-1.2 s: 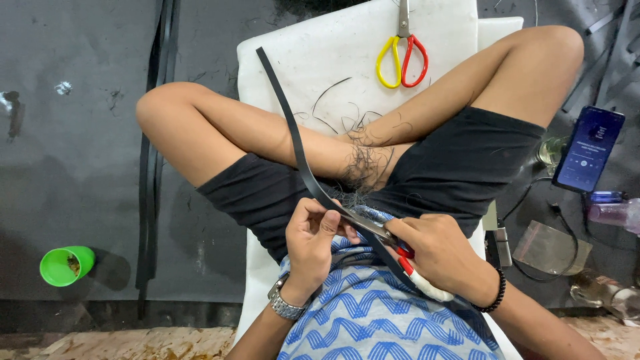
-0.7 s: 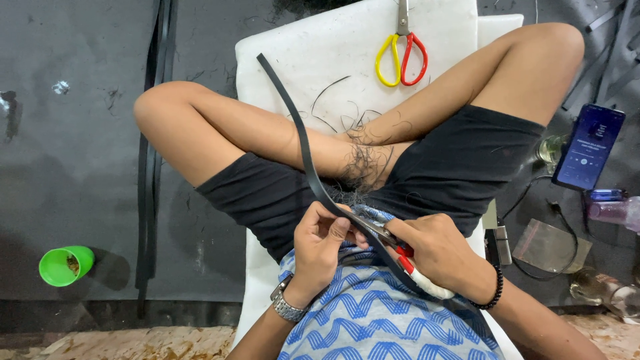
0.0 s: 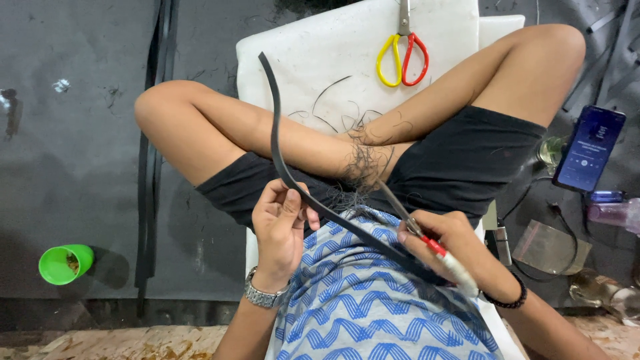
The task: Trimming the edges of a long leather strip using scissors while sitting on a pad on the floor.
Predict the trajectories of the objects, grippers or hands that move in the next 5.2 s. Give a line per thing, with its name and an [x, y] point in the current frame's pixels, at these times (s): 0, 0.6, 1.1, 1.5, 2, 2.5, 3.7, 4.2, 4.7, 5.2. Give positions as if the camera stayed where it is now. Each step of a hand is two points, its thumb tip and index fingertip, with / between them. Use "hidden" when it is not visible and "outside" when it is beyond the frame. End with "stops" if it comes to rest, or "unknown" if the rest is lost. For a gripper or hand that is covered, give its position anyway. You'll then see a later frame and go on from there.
long black leather strip: [300, 193] [321, 201] [326, 202] [325, 201] [325, 201] [326, 202] [345, 206] [309, 181] [326, 191] [344, 205]
scissors with red and white wrapped handles: [426, 238] [392, 247] [401, 249] [410, 257] [396, 251] [393, 248] [426, 235] [392, 245] [394, 246] [407, 251]
left hand: [296, 193]/[300, 190] [331, 212]/[332, 211] [338, 213]/[343, 213] [313, 200]/[317, 195] [326, 206]/[325, 204] [341, 215]/[342, 212] [323, 186]/[326, 185] [334, 206]/[336, 205] [348, 215]/[351, 212] [340, 212]/[344, 207]
right hand: [396, 240]/[402, 245] [381, 244]/[394, 239] [386, 241]/[388, 236] [386, 251]/[387, 249] [379, 248]/[387, 237] [389, 243]/[388, 236] [394, 235]/[402, 246] [381, 239]/[389, 233] [389, 240]/[388, 232] [382, 245]/[382, 244]

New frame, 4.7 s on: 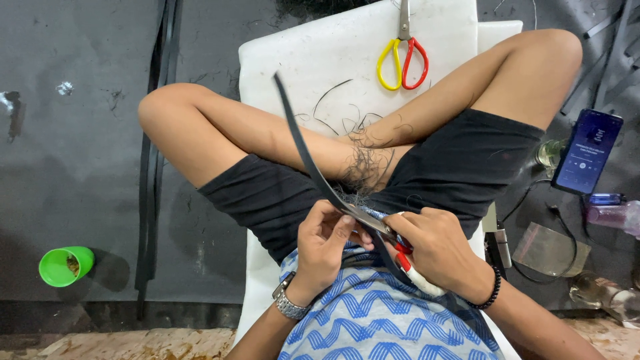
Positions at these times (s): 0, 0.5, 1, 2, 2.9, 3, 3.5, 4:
long black leather strip: [328, 192] [345, 206] [311, 193] [344, 215] [340, 214] [351, 219] [359, 226] [368, 232]
scissors with red and white wrapped handles: [395, 247] [408, 252] [406, 255] [407, 242] [405, 256] [398, 253] [393, 248] [408, 243]
left hand: [349, 216]/[352, 213] [341, 212]/[346, 208] [310, 197]/[312, 195] [349, 221]/[351, 220] [313, 201]/[316, 200] [329, 209]/[329, 208] [343, 217]/[346, 217] [347, 220]/[350, 219]
right hand: [390, 241]/[389, 232] [383, 245]/[383, 245] [388, 260]/[395, 241] [391, 238]/[390, 233] [387, 254]/[394, 240] [383, 250]/[390, 237] [387, 245]/[387, 233] [382, 242]/[383, 237]

